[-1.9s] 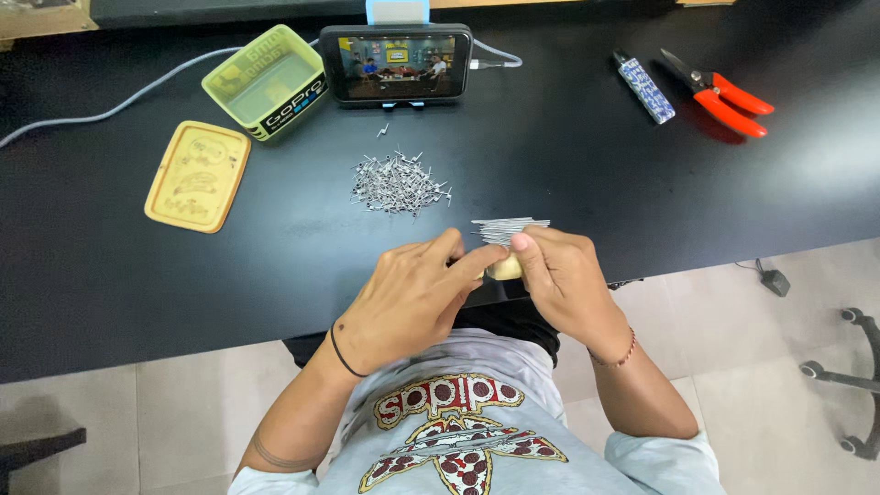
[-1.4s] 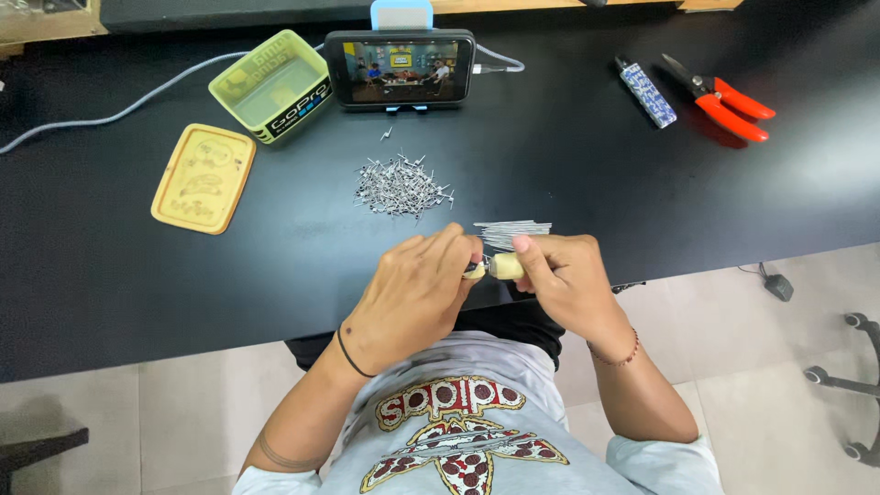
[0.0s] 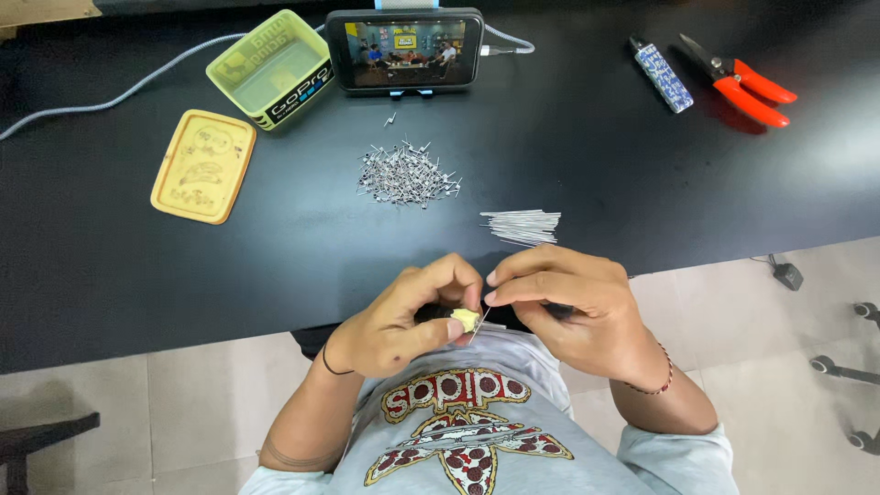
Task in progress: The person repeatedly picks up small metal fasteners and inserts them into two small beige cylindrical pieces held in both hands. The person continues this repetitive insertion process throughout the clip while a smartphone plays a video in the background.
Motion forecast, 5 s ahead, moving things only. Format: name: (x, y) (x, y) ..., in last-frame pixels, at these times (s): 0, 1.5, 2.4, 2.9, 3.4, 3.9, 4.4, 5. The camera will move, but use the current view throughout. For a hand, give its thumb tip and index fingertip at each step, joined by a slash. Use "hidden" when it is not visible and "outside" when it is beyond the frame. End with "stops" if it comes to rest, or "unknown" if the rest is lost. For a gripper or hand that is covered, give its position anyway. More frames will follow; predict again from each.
black-handled tool with beige taped tip and metal rod: (463, 319) (463, 273) (473, 274) (472, 272) (464, 266) (433, 240) (401, 213) (404, 241)
winding tool with thick beige cylindrical head: (557, 309) (496, 267) (508, 268) (503, 263) (500, 257) (562, 256) (523, 274) (546, 261)
thin silver wire piece: (481, 320) (478, 277) (489, 274) (484, 265) (479, 257) hidden hidden hidden
left hand: (469, 326)/(476, 313) (476, 285)/(478, 266) (471, 283)/(483, 264) (465, 279)/(494, 253) (464, 269)/(462, 260) (372, 206)/(381, 180) (412, 227)/(398, 205) (417, 252)/(402, 226)
right hand: (508, 287)/(492, 303) (504, 271)/(499, 263) (524, 234)/(526, 282) (519, 226)/(525, 278) (514, 231)/(513, 278) (535, 243)/(520, 239) (508, 297)/(507, 284) (523, 249)/(520, 253)

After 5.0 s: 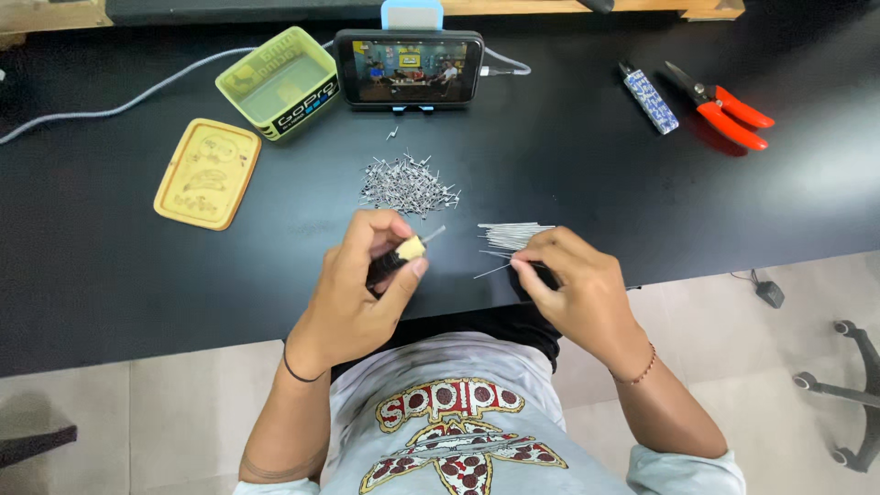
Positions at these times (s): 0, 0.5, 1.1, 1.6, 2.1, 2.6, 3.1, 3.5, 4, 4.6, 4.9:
black-handled tool with beige taped tip and metal rod: (407, 250) (463, 329) (454, 292) (453, 281) (462, 280) (468, 284) (463, 278) (474, 276) (467, 272) stops
winding tool with thick beige cylindrical head: (542, 272) (560, 318) (545, 318) (512, 269) (497, 275) (498, 276) (496, 270) (499, 266) stops
thin silver wire piece: (492, 271) (485, 324) (476, 296) (475, 282) (486, 306) (479, 295) (474, 284) (479, 273) (479, 263) stops
left hand: (420, 261)/(406, 236) (470, 336)/(475, 323) (465, 301)/(474, 285) (467, 293)/(472, 273) (474, 290)/(475, 276) (460, 292)/(481, 270) (465, 284)/(477, 269) (466, 280)/(487, 259) (468, 279)/(464, 267) stops
right hand: (520, 260)/(517, 264) (507, 297)/(491, 312) (497, 308)/(482, 313) (515, 286)/(517, 255) (503, 283)/(502, 260) (506, 295)/(506, 274) (499, 283)/(502, 262) (501, 270)/(507, 248) (509, 253)/(503, 265) (514, 235)/(520, 288) (508, 248)/(506, 268)

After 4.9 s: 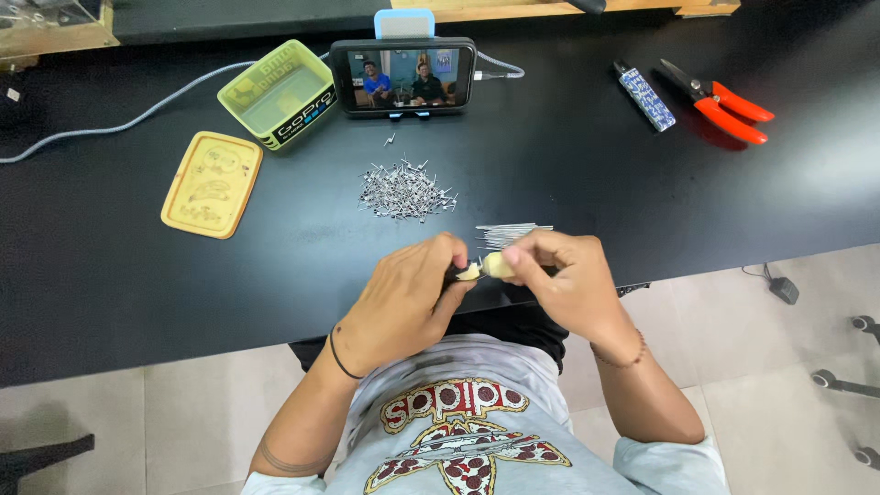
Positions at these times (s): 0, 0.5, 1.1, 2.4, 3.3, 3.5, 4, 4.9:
black-handled tool with beige taped tip and metal rod: (467, 272) (384, 214) (433, 293) (440, 282) (462, 289) (472, 296) (470, 286) (463, 274)
winding tool with thick beige cylindrical head: (499, 264) (528, 275) (558, 301) (515, 272) (497, 283) (502, 288) (498, 278) (495, 267)
thin silver wire piece: hidden (496, 269) (493, 289) (467, 291) (473, 271) stops
left hand: (463, 280)/(460, 270) (421, 254)/(376, 206) (437, 308)/(440, 279) (454, 296)/(461, 274) (463, 303)/(463, 273) (464, 302)/(489, 278) (460, 294)/(485, 273) (465, 272)/(456, 272)
right hand: (506, 250)/(505, 269) (522, 284)/(510, 268) (513, 295)/(507, 296) (511, 286)/(511, 264) (500, 279)/(510, 281) (512, 253)/(525, 305) (511, 241)/(522, 294) (509, 237)/(513, 291)

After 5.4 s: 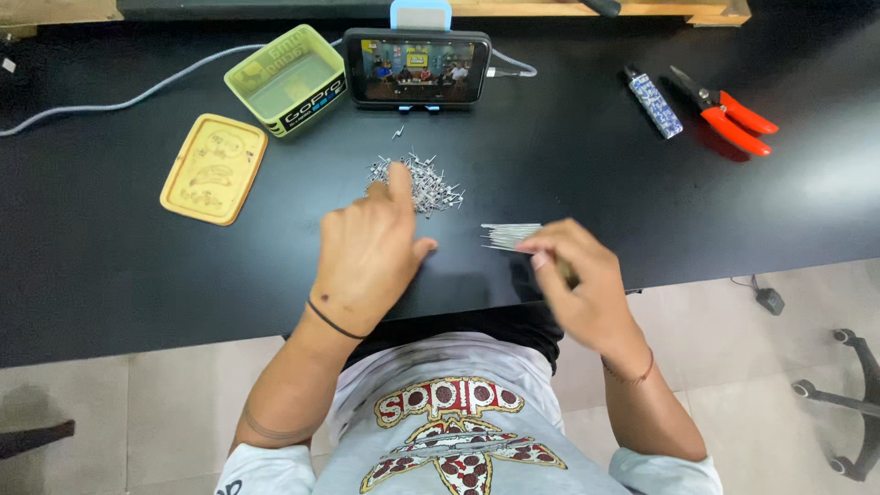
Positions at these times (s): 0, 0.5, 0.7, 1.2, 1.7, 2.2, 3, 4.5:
black-handled tool with beige taped tip and metal rod: (439, 235) (407, 200) (406, 207) (402, 218) (429, 265) (475, 322) (455, 276) (481, 276)
winding tool with thick beige cylindrical head: (561, 269) (546, 262) (538, 276) (524, 295) (569, 269) (569, 311) (530, 280) (510, 269)
thin silver wire piece: hidden hidden (489, 266) (477, 301) (510, 245) (491, 324) (485, 284) (485, 248)
thin silver wire piece: hidden hidden (497, 260) (485, 298) (509, 247) (509, 247) hidden hidden
left hand: (426, 247)/(399, 188) (444, 234)/(408, 188) (431, 229)/(402, 198) (429, 236)/(400, 207) (448, 282)/(431, 244) (480, 327)/(487, 317) (468, 284)/(479, 267) (474, 283)/(500, 259)
right hand: (540, 253)/(518, 246) (510, 282)/(515, 257) (509, 290)/(511, 264) (500, 311)/(498, 309) (533, 255)/(526, 254) (518, 286)/(498, 303) (531, 292)/(504, 276) (521, 239)/(525, 285)

